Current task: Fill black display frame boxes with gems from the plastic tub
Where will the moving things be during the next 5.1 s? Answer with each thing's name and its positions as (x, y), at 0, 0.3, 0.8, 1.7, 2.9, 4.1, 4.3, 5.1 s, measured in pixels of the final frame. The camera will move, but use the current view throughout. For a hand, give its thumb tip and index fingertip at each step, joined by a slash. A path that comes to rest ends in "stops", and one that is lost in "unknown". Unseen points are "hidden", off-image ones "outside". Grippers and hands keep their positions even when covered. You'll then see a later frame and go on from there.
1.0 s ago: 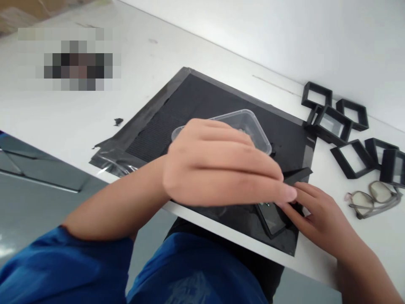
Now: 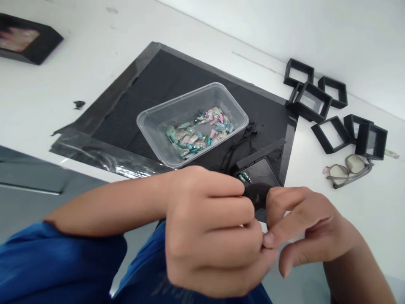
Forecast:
black hinged display frame box: (261, 169) (261, 169) (261, 169) (255, 176) stops
pink nail-shaped gem: hidden hidden (263, 178) hidden hidden hidden (257, 175) (254, 174)
left hand: (270, 233)/(259, 248) (269, 235)/(252, 243) unknown
right hand: (278, 280)/(266, 256) (270, 261)/(264, 247) (264, 184)/(261, 179) (262, 175)/(263, 179) (269, 174)/(269, 176) (261, 175)/(260, 180) (265, 175)/(263, 180) (258, 170)/(262, 177)

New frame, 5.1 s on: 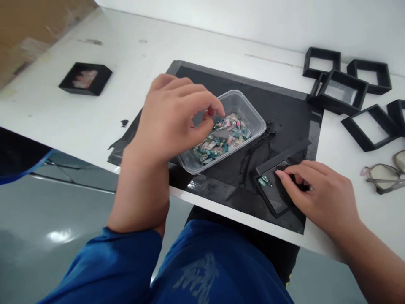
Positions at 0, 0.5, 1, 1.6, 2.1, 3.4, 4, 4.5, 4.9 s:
clear plastic tub of gems: (223, 132) (223, 132) (217, 127) (212, 130) (216, 150) (212, 137) (212, 135) (208, 135) (212, 134)
left hand: (208, 112)/(219, 116) (214, 124)/(228, 120) (198, 131)/(230, 111) (216, 147)/(248, 123) (212, 152)/(244, 141) (225, 146)/(234, 144) (224, 144)/(223, 147) (223, 138)/(222, 143) (232, 140)/(236, 135)
right hand: (280, 172)/(284, 179) (279, 177)/(281, 180) (279, 179)/(279, 179) (286, 181)/(287, 181) (287, 181)/(287, 178) (283, 183)/(284, 179) stops

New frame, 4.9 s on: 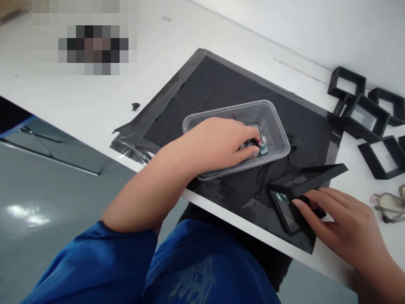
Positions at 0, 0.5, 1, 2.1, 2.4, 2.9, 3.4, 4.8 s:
left hand: (255, 148)/(256, 142) (246, 147)/(245, 142) (243, 141)/(251, 137) (244, 142)/(243, 135) (242, 141)/(241, 138) (240, 136)/(240, 139) (229, 133)/(247, 123) (227, 136)/(240, 132)

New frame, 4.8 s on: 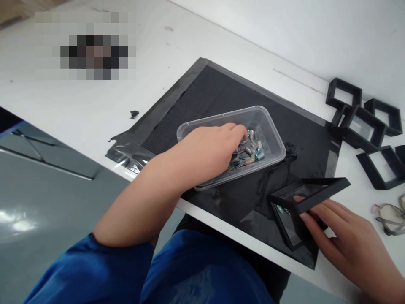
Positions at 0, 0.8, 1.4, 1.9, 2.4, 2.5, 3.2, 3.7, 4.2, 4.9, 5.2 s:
left hand: (227, 146)/(240, 141) (244, 154)/(254, 152) (242, 150)/(245, 152) (243, 146)/(247, 145) (253, 143)/(254, 143) (253, 143)/(254, 143) (261, 149)/(263, 146) (270, 136)/(267, 136) (272, 136)/(266, 139) (238, 148)/(257, 143) (231, 145)/(261, 135)
right hand: (305, 217)/(301, 210) (304, 220)/(301, 212) (302, 219)/(300, 212) (303, 219)/(300, 211) (304, 217)/(299, 210) (305, 217)/(300, 210) (305, 221)/(301, 210) (316, 229)/(303, 212) stops

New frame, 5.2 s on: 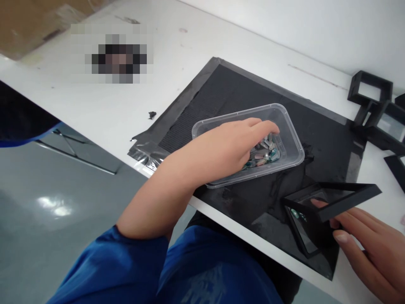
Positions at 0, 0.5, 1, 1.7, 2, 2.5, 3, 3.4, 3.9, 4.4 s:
clear plastic tub of gems: (250, 144) (246, 142) (246, 142) (245, 137) (244, 137) (243, 136) (231, 129) stops
black hinged display frame box: (320, 215) (319, 214) (319, 215) (319, 215) (319, 215) (318, 214) (318, 214) (318, 214) (322, 220) (392, 242)
green nail-shaped gem: hidden hidden hidden hidden hidden hidden hidden (282, 132) (319, 172) hidden
left hand: (244, 145)/(275, 134) (240, 140)/(255, 140) (240, 137)/(260, 137) (239, 133)/(253, 124) (243, 138)/(257, 111) (240, 133)/(252, 124) (260, 129)/(286, 122) (273, 136)/(294, 137) (333, 174)/(279, 175) unknown
right hand: (332, 237)/(316, 212) (332, 237)/(318, 218) (329, 237)/(316, 217) (331, 237)/(319, 220) (330, 236)/(319, 219) (330, 238)/(319, 219) (329, 237)/(317, 218) (330, 239)/(315, 217) (337, 247)/(318, 217) (372, 278)/(401, 273)

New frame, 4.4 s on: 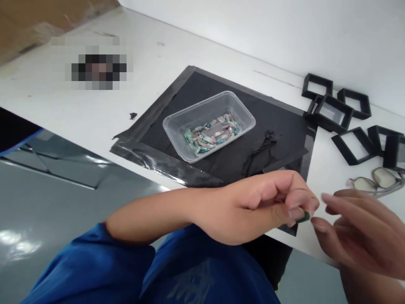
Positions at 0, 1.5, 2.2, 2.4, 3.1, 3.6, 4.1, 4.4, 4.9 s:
green nail-shaped gem: (304, 217) (324, 225) (339, 214) (344, 212) (338, 213) (334, 214) (336, 212) (333, 209) (332, 208)
left hand: (308, 210)/(288, 212) (332, 222)/(320, 225) (321, 255)/(353, 240) (319, 249)/(357, 237) (302, 232)/(335, 213) (291, 213)/(323, 214) (292, 214)/(324, 213) (287, 212)/(324, 211) (289, 216)/(321, 211)
right hand: (306, 214)/(310, 196) (306, 219)/(335, 205) unknown

